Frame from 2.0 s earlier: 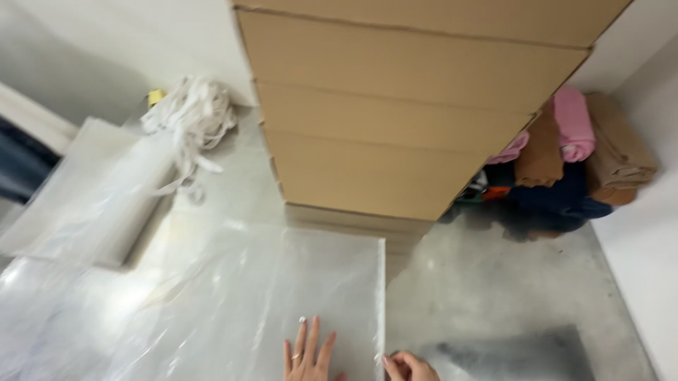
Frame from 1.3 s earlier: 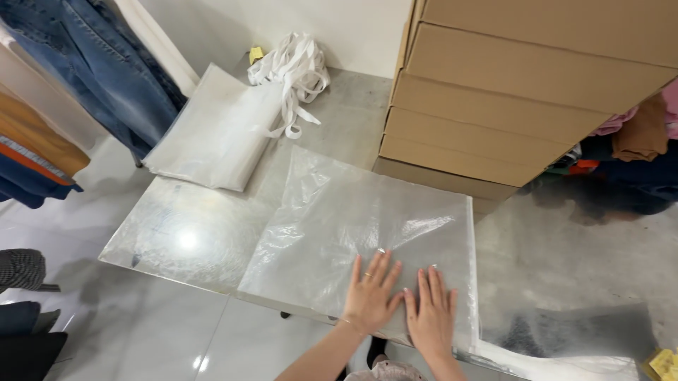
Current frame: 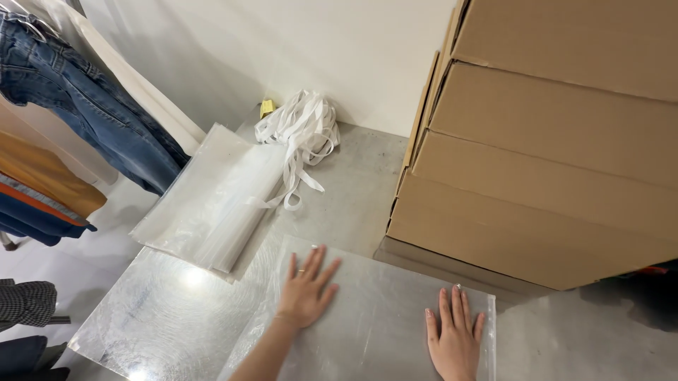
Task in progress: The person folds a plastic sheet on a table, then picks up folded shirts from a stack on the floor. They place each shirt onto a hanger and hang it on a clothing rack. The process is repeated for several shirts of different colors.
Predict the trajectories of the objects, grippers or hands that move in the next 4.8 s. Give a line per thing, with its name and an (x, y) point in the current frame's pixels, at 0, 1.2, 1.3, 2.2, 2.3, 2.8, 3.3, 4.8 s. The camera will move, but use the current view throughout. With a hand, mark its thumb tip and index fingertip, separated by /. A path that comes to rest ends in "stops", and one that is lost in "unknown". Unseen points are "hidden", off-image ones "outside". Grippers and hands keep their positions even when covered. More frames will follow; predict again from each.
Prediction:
clear plastic bag: (366, 333) (359, 343) (363, 342) (363, 367) (364, 373) (359, 373) outside outside
left hand: (337, 285)/(340, 258) (286, 325)/(284, 294) (347, 311)/(351, 282) outside/(330, 372) outside/(283, 362) outside outside outside
right hand: (429, 313)/(443, 290) (420, 311)/(430, 287) (405, 308)/(412, 282) outside outside outside outside outside

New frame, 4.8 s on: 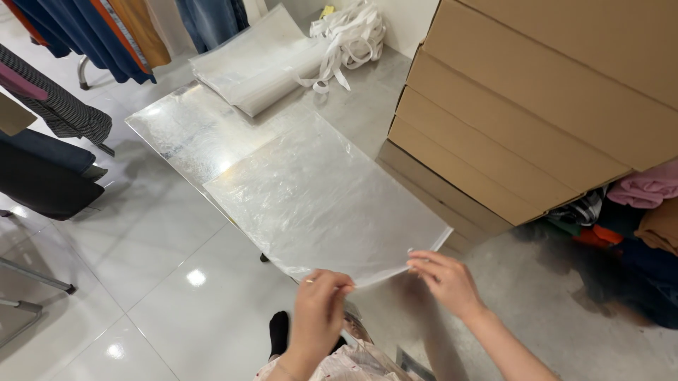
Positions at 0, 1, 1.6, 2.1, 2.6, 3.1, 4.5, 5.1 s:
clear plastic bag: (323, 201) (339, 218) (338, 212) (356, 215) (362, 247) (360, 244) (361, 229) (368, 255)
left hand: (343, 287)/(350, 288) (243, 195)/(228, 180) (256, 164)/(257, 167) (368, 261)/(360, 263) (345, 239)/(354, 222) (341, 234)/(351, 210) (295, 291)/(317, 238) (354, 314)/(343, 299)
right hand: (414, 270)/(407, 265) (411, 301)/(417, 280) (328, 274)/(328, 259) (398, 268)/(362, 258) (400, 267)/(396, 271) (405, 269)/(403, 282) (340, 233)/(339, 236) (374, 344)/(366, 345)

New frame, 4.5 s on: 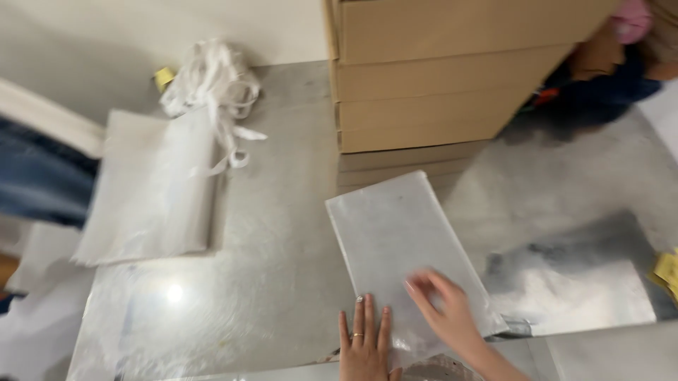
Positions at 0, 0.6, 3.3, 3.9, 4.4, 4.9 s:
clear plastic bag: (408, 259) (433, 274) (188, 187) (181, 190) (180, 184) (180, 184)
bundle of white straps: (212, 83) (212, 83) (212, 83) (226, 93) (234, 93) (210, 89)
left hand: (407, 364)/(386, 307) (492, 344)/(451, 330) (160, 239)/(114, 232) (163, 240)/(164, 226) (160, 239)/(167, 227) (165, 240)/(172, 227)
right hand: (408, 287)/(407, 289) (504, 336)/(498, 343) (151, 184)/(148, 165) (239, 178)/(241, 180) (251, 168)/(254, 164) (184, 47)/(213, 51)

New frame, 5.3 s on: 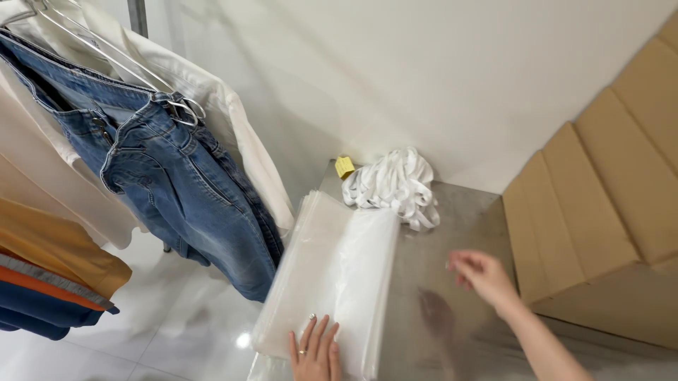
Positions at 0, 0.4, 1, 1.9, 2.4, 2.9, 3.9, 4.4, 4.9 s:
left hand: (332, 343)/(336, 323) outside/(400, 365) outside outside (662, 362)/(651, 354) outside outside outside unknown
right hand: (457, 262)/(449, 258) outside/(572, 376) outside outside outside outside outside outside outside

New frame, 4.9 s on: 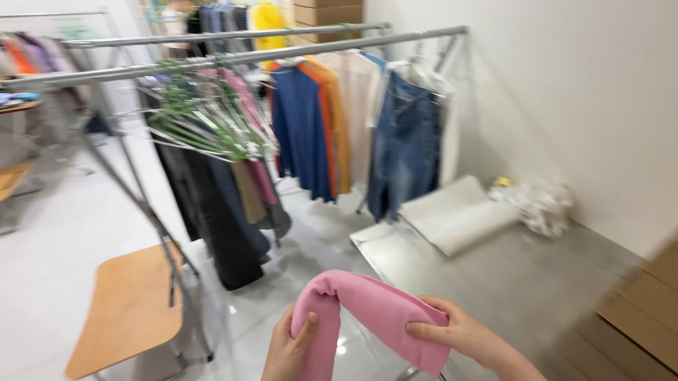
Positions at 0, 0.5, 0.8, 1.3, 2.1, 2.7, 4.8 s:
pink printed T-shirt: (355, 302) (320, 237) (296, 252) (309, 244) (287, 246) (309, 210) (252, 215)
left hand: (315, 313)/(321, 304) (296, 262)/(277, 262) (274, 255)/(268, 255) (336, 255)/(277, 218) (302, 221)/(305, 221) (250, 242)/(258, 241) (280, 219)/(293, 202)
right hand: (408, 326)/(400, 310) (369, 217)/(358, 216) (348, 202)/(340, 204) (301, 204)/(296, 208) (312, 213)/(306, 211) (328, 181)/(325, 175) (327, 246)/(320, 237)

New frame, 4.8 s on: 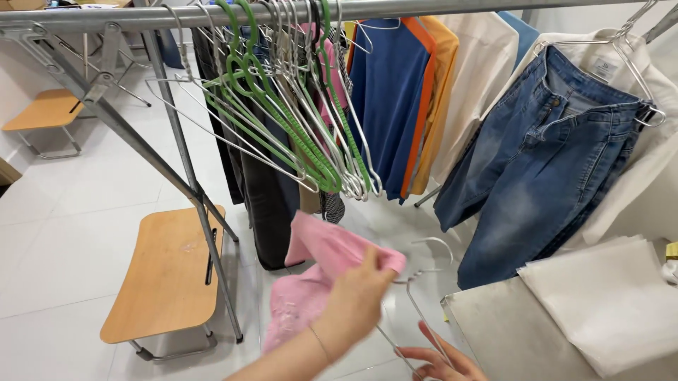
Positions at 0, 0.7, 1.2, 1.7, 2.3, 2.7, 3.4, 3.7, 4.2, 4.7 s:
pink printed T-shirt: (323, 270) (311, 321) (303, 331) (346, 334) (438, 301) (491, 168) (534, 139) (525, 138) stops
white wire hanger: (408, 302) (392, 312) (351, 307) (374, 291) (467, 225) (538, 83) (566, 62) (589, 64) (589, 64) hidden
left hand: (366, 290)/(390, 267) (330, 278)/(324, 285) (253, 280)/(258, 284) (309, 285)/(322, 277) (345, 264)/(326, 230) (406, 211)/(401, 189) (408, 188)/(406, 178) (438, 210)/(441, 200) (526, 293)/(538, 294) outside
right hand: (435, 357)/(417, 322) (412, 356)/(405, 354) (442, 350)/(449, 351) (446, 311)/(446, 300) (538, 259)/(542, 263) (579, 112)/(579, 120) (599, 102)/(603, 92) (637, 181)/(628, 176) outside unknown

